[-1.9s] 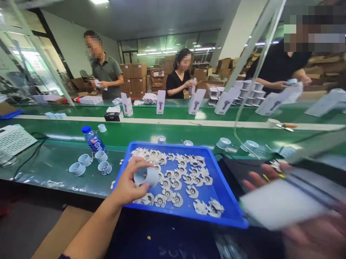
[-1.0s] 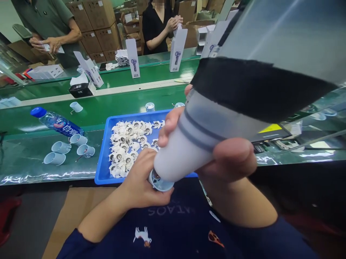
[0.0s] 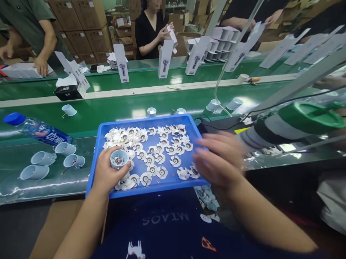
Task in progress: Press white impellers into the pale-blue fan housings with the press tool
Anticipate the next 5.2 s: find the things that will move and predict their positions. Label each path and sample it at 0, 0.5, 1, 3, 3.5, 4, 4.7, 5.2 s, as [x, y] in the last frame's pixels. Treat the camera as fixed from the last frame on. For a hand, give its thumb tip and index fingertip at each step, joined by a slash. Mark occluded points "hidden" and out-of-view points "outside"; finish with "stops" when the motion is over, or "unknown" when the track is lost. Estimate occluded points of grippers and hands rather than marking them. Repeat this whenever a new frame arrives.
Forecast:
white press tool with green cap: [281, 128] [281, 128] [281, 128] hidden [265, 139] hidden hidden [319, 133]
pale-blue fan housing: [119, 159] [116, 159] [119, 172] [120, 118] stops
pale-blue fan housing: [74, 161] [74, 161] [74, 161] [76, 165] [79, 163] [175, 194] [169, 193] [122, 159]
white impeller: hidden hidden [155, 145] [119, 116] stops
left hand: [127, 160]/[121, 148] [126, 158]/[119, 147] [125, 175]/[117, 153] [84, 164]/[79, 154] [92, 162]/[78, 152] [178, 195]/[175, 172] [175, 193]/[170, 176] [132, 163]/[127, 151]
right hand: [172, 145]/[171, 141] [157, 134]/[158, 131] [154, 145]/[150, 145] unknown

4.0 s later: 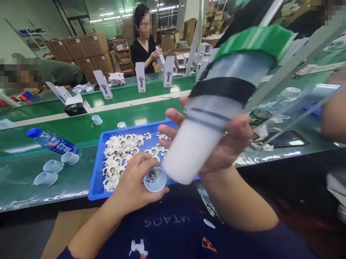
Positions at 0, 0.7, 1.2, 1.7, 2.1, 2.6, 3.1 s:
white press tool with green cap: [216, 108] [174, 115] [226, 121] [190, 137] stops
pale-blue fan housing: [155, 178] [152, 180] [120, 160] [112, 163] [113, 164] [102, 161] [125, 163]
left hand: [165, 187]/[161, 166] [162, 185]/[157, 170] [129, 164]/[125, 154] [119, 166]/[115, 157] [123, 169]/[118, 157] [110, 160]/[103, 154] [136, 171]/[130, 151]
right hand: [242, 96]/[181, 101] [176, 136]/[154, 132] [240, 122]/[217, 120] [155, 152]/[147, 146] [141, 140]/[142, 140] [141, 142]/[142, 140] [138, 159]/[134, 154]

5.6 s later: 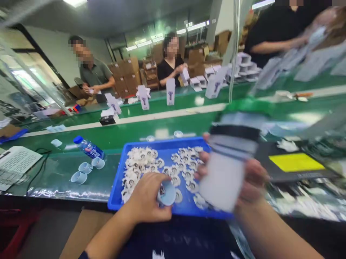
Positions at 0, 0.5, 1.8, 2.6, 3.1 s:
white press tool with green cap: [232, 155] [222, 146] [282, 161] stops
pale-blue fan housing: [166, 193] [177, 213] [123, 171] [129, 164] [150, 183]
white impeller: hidden hidden hidden [147, 157] [166, 176]
left hand: [166, 205]/[170, 182] [195, 218]/[184, 204] [133, 169]/[123, 158] [129, 167]/[119, 156] [154, 190]/[150, 165]
right hand: [258, 163]/[207, 154] [211, 178]/[188, 165] [161, 181]/[155, 179] [141, 161]/[140, 159] [153, 178]/[151, 170]

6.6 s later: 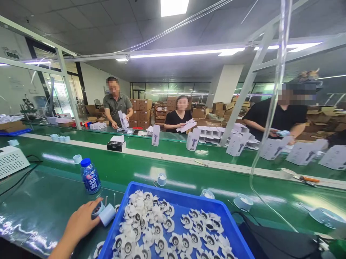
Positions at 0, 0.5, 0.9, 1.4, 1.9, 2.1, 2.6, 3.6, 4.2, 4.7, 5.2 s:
white press tool with green cap: hidden hidden hidden [290, 208] [290, 218] [283, 218] [265, 210] outside stops
pale-blue fan housing: [106, 214] [115, 200] [127, 185] [175, 197] outside outside outside [148, 206] [144, 202] [146, 199] [159, 219]
white impeller: hidden hidden hidden hidden hidden hidden hidden hidden [167, 226] [164, 225] [174, 212]
left hand: [99, 214]/[103, 198] [112, 200]/[119, 196] [127, 177]/[128, 174] [184, 213]/[181, 190] outside outside outside [158, 210]/[152, 198] [154, 205]/[148, 191] [156, 207]/[147, 188] [158, 223]/[162, 202]

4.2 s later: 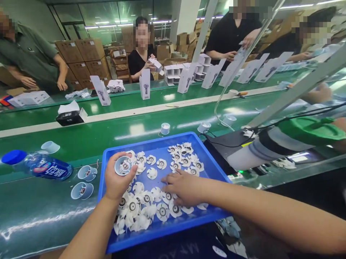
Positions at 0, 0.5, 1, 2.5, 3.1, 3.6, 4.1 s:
white press tool with green cap: [278, 142] [278, 142] [278, 142] [278, 142] outside hidden [275, 127]
pale-blue fan housing: [123, 166] [124, 162] [143, 171] [160, 130] stops
pale-blue fan housing: [82, 191] [82, 191] [82, 191] [82, 191] [78, 193] [160, 177] [197, 200]
white impeller: [152, 173] [150, 172] [155, 163] [160, 127] stops
left hand: [135, 163]/[124, 154] [138, 164]/[123, 152] [143, 175]/[142, 157] [95, 158]/[94, 146] [80, 195]/[77, 184] [158, 187]/[159, 161] [208, 204]/[203, 191]
right hand: [175, 203]/[160, 188] [154, 176]/[150, 176] [157, 166]/[150, 162] unknown

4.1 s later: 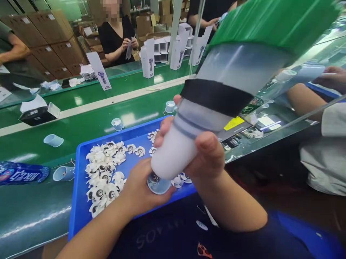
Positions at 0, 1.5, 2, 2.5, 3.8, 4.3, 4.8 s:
white press tool with green cap: [214, 101] hidden [262, 105] stops
pale-blue fan housing: [159, 183] [111, 177] [104, 173] [109, 171] [107, 165] [119, 164] [131, 165]
left hand: [171, 184]/[167, 173] [121, 183]/[119, 159] [115, 169]/[111, 162] [115, 172]/[114, 160] [113, 172]/[107, 158] [120, 175]/[120, 153] [136, 173]/[134, 155]

